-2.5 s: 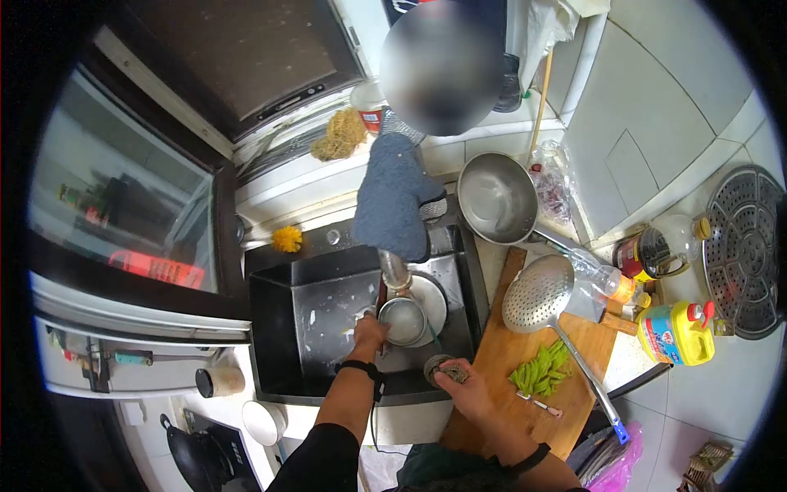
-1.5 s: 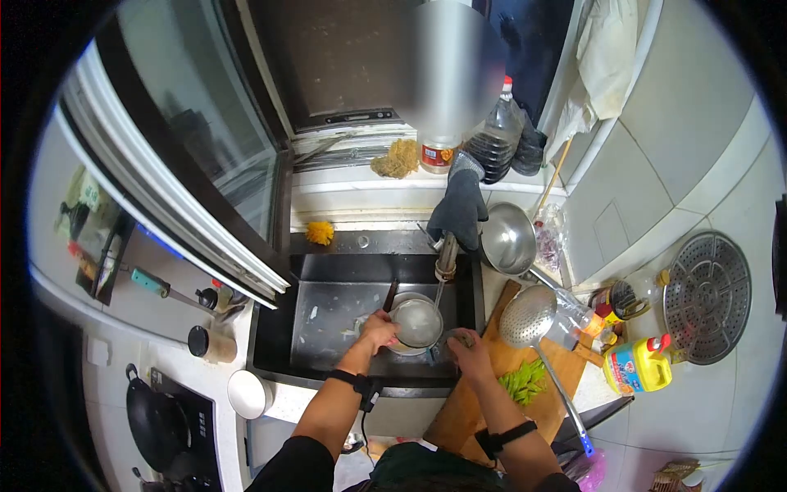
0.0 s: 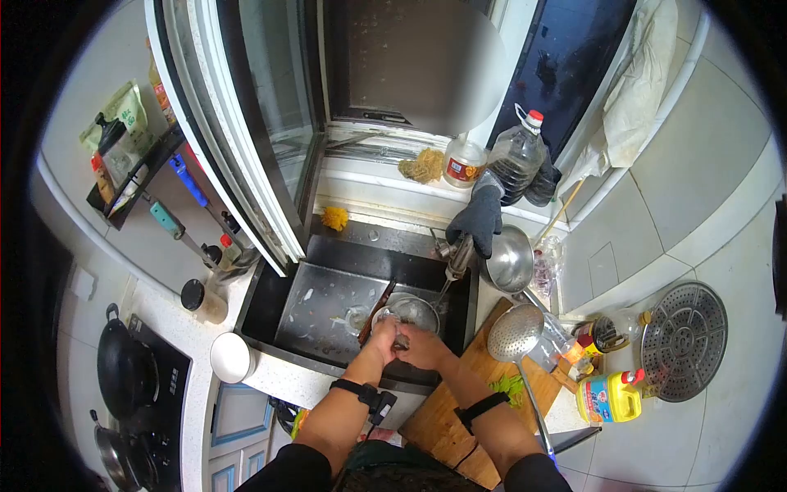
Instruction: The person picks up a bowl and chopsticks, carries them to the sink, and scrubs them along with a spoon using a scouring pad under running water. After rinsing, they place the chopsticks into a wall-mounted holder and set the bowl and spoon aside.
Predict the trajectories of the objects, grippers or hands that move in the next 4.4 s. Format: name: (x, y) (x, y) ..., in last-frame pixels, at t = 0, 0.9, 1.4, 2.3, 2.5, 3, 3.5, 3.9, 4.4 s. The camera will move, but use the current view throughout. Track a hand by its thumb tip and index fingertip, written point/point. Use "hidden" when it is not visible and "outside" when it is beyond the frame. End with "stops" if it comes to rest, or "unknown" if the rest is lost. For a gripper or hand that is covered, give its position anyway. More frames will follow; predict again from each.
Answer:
small stainless steel bowl: (409, 319) (403, 318) (403, 320) (420, 324) (416, 323) (425, 322) (417, 311) (411, 300) (365, 300)
grey scouring pad: (401, 341) (390, 337) (387, 342) (429, 331) (435, 318) (467, 334) (471, 330) (444, 323) (432, 298)
left hand: (395, 315)/(401, 316) (383, 318)/(390, 317) (385, 314)/(392, 316) (405, 316)/(409, 319) (402, 316)/(404, 321) (413, 326)/(419, 330) (405, 318)/(394, 306) (390, 311)/(393, 281) (358, 317)/(348, 297)
right hand: (397, 350)/(395, 333) (384, 347)/(385, 338) (386, 356)/(384, 344) (427, 353)/(423, 343) (436, 342)/(430, 333) (466, 336)/(475, 321) (474, 328)/(477, 321) (459, 320)/(457, 315) (438, 298)/(442, 286)

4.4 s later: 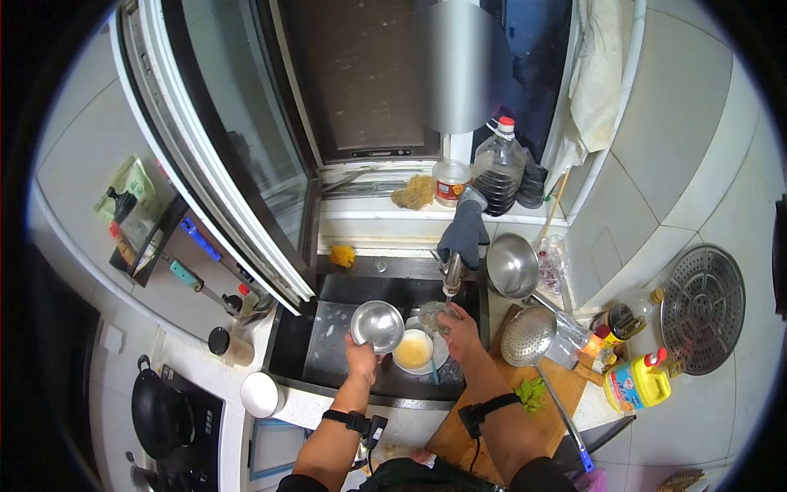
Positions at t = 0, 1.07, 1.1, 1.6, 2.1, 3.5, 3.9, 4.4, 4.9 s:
small stainless steel bowl: (376, 327) (437, 336) (439, 334) (439, 335) (442, 333) (441, 316) (440, 324) (444, 347) (394, 368)
grey scouring pad: (438, 316) (436, 355) (437, 354) (458, 349) (463, 327) (444, 330) (462, 340) (472, 330) (416, 357)
left hand: (371, 343)/(360, 326) (422, 331)/(424, 332) (424, 330)/(426, 332) (418, 317)/(435, 325) (433, 323)/(437, 320) (429, 326)/(425, 321) (416, 328)/(421, 324) (417, 329)/(426, 345) (377, 350)/(391, 355)
right hand: (442, 315)/(446, 303) (436, 369)/(441, 352) (438, 371)/(442, 353) (464, 322)/(447, 328) (466, 315)/(464, 319) (434, 329)/(443, 324) (471, 321)/(467, 325) (464, 324)/(471, 320) (407, 360)/(414, 354)

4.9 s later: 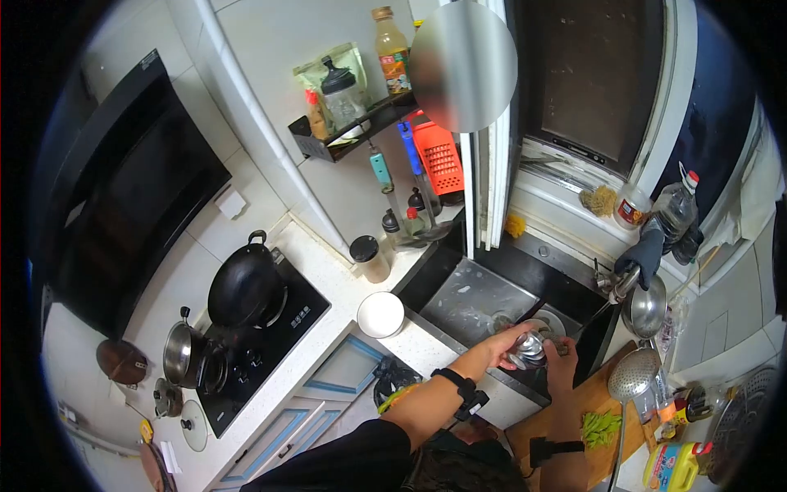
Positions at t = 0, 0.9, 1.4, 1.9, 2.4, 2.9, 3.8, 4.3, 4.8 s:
small stainless steel bowl: (530, 346) (373, 309) (378, 314) stops
grey scouring pad: (556, 344) (531, 351) (571, 365) (565, 370) (566, 373) (582, 369) (605, 366) (570, 337) (569, 335)
white ceramic bowl: (530, 337) (530, 337) (530, 337) (531, 339) (534, 339) (540, 336) (559, 339) (566, 328) (559, 330)
left hand: (530, 322)/(529, 333) (353, 306)/(353, 294) (418, 298)/(417, 288) (524, 331)/(518, 324) (525, 336)/(519, 333) (529, 337)/(529, 336) (553, 349)/(561, 352) (556, 325)/(556, 325) (550, 325)/(550, 327)
right hand: (548, 342)/(554, 340) (543, 345)/(545, 343) (581, 360)/(581, 362) (573, 366)/(572, 368) (572, 369)/(570, 371) (592, 365)/(590, 367) (619, 364)/(618, 363) (558, 348)/(562, 337) (558, 356)/(558, 343)

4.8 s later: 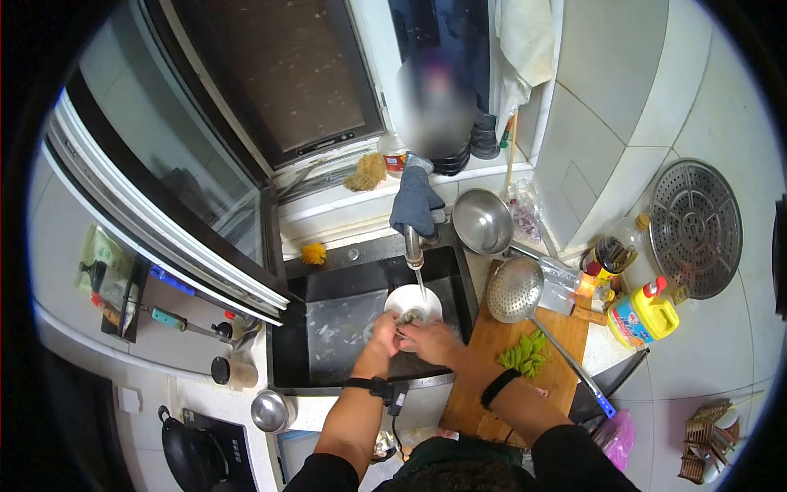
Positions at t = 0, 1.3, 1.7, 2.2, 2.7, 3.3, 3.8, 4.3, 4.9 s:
grey scouring pad: (409, 320) (411, 313) (438, 317) (435, 292) (436, 304) (427, 317) (438, 316) (440, 308) (444, 306)
white ceramic bowl: (413, 310) (411, 312) (413, 316) (414, 319) (414, 312) (409, 292) (411, 291) (412, 311) (415, 314)
left hand: (398, 315)/(403, 313) (386, 292)/(406, 301) (380, 303)/(406, 301) (402, 317)/(406, 309) (398, 308)/(400, 297) (396, 297)/(400, 291) (394, 299)/(398, 290) (388, 309)/(394, 301) (391, 318)/(400, 307)
right hand: (415, 345)/(406, 334) (413, 333)/(411, 326) (435, 292)/(425, 298) (434, 291)/(439, 284) (434, 286)/(429, 287) (419, 317)/(426, 304) (445, 294)/(445, 293) (439, 287)/(433, 289) (437, 288)/(426, 291)

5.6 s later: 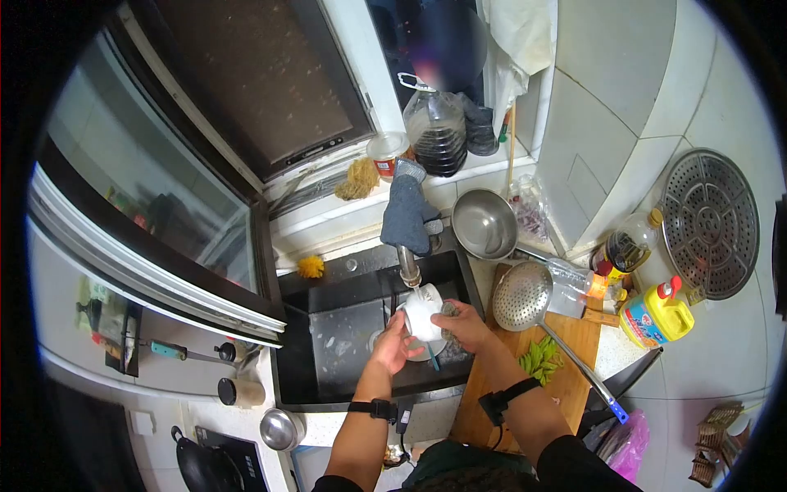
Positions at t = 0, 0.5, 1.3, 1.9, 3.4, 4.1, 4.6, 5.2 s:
grey scouring pad: (450, 317) (415, 344) (476, 338) (430, 370) (442, 373) (450, 369) (455, 366) (445, 339)
white ceramic bowl: (423, 312) (413, 322) (412, 327) (338, 370) (273, 431) stops
bunch of brown chopsticks: (392, 309) (392, 309) (392, 309) (392, 309) (392, 309) (392, 309) (400, 315) (411, 324)
metal spoon: hidden hidden hidden hidden (385, 320) (385, 320) (399, 318) (425, 314)
left hand: (397, 311)/(411, 313) (396, 328)/(407, 324) (407, 342)/(393, 323) (317, 376)/(317, 371) (262, 416)/(257, 412) (401, 340)/(378, 339) (391, 342)/(389, 339) (421, 329)/(424, 331)
right hand: (433, 319)/(433, 309) (416, 366)/(414, 353) (467, 342)/(472, 332) (424, 369)/(428, 361) (438, 361)/(438, 358) (448, 364)/(449, 362) (452, 369)/(453, 364) (442, 329)/(441, 331)

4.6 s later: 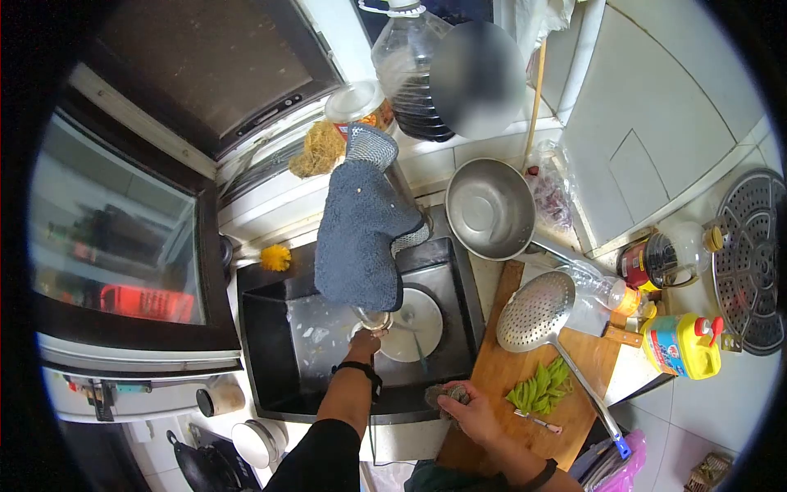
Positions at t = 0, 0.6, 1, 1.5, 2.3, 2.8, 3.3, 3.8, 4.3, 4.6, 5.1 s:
grey scouring pad: (445, 396) (433, 369) (426, 359) (429, 377) (431, 331) (421, 336) (406, 367) (408, 351) (412, 357) (407, 366) (429, 371)
bunch of brown chopsticks: (379, 329) (392, 341) (397, 363) (381, 390) (357, 396) (361, 388) (359, 412) (347, 391) (341, 376) (357, 374) (328, 412)
metal spoon: (382, 315) (409, 327) (415, 329) (397, 363) (395, 371) (394, 369) (390, 398) (391, 380) (390, 356) (395, 372) (367, 387)
left hand: (375, 336)/(374, 332) (404, 349)/(408, 349) (409, 370)/(410, 371) (396, 407)/(400, 397) (385, 414)/(383, 406) (386, 407)/(389, 402) (373, 411)/(389, 418) (384, 409)/(381, 406) (379, 396)/(379, 395) (391, 394)/(391, 394) (356, 428)/(360, 427)
right hand: (440, 400)/(442, 392) (429, 360)/(428, 355) (416, 345)/(423, 337) (416, 381)/(423, 365) (422, 333)/(429, 316) (420, 340)/(431, 321) (406, 353)/(402, 350) (402, 353)/(410, 335) (413, 352)/(417, 337) (398, 365)/(400, 348) (424, 355)/(426, 351)

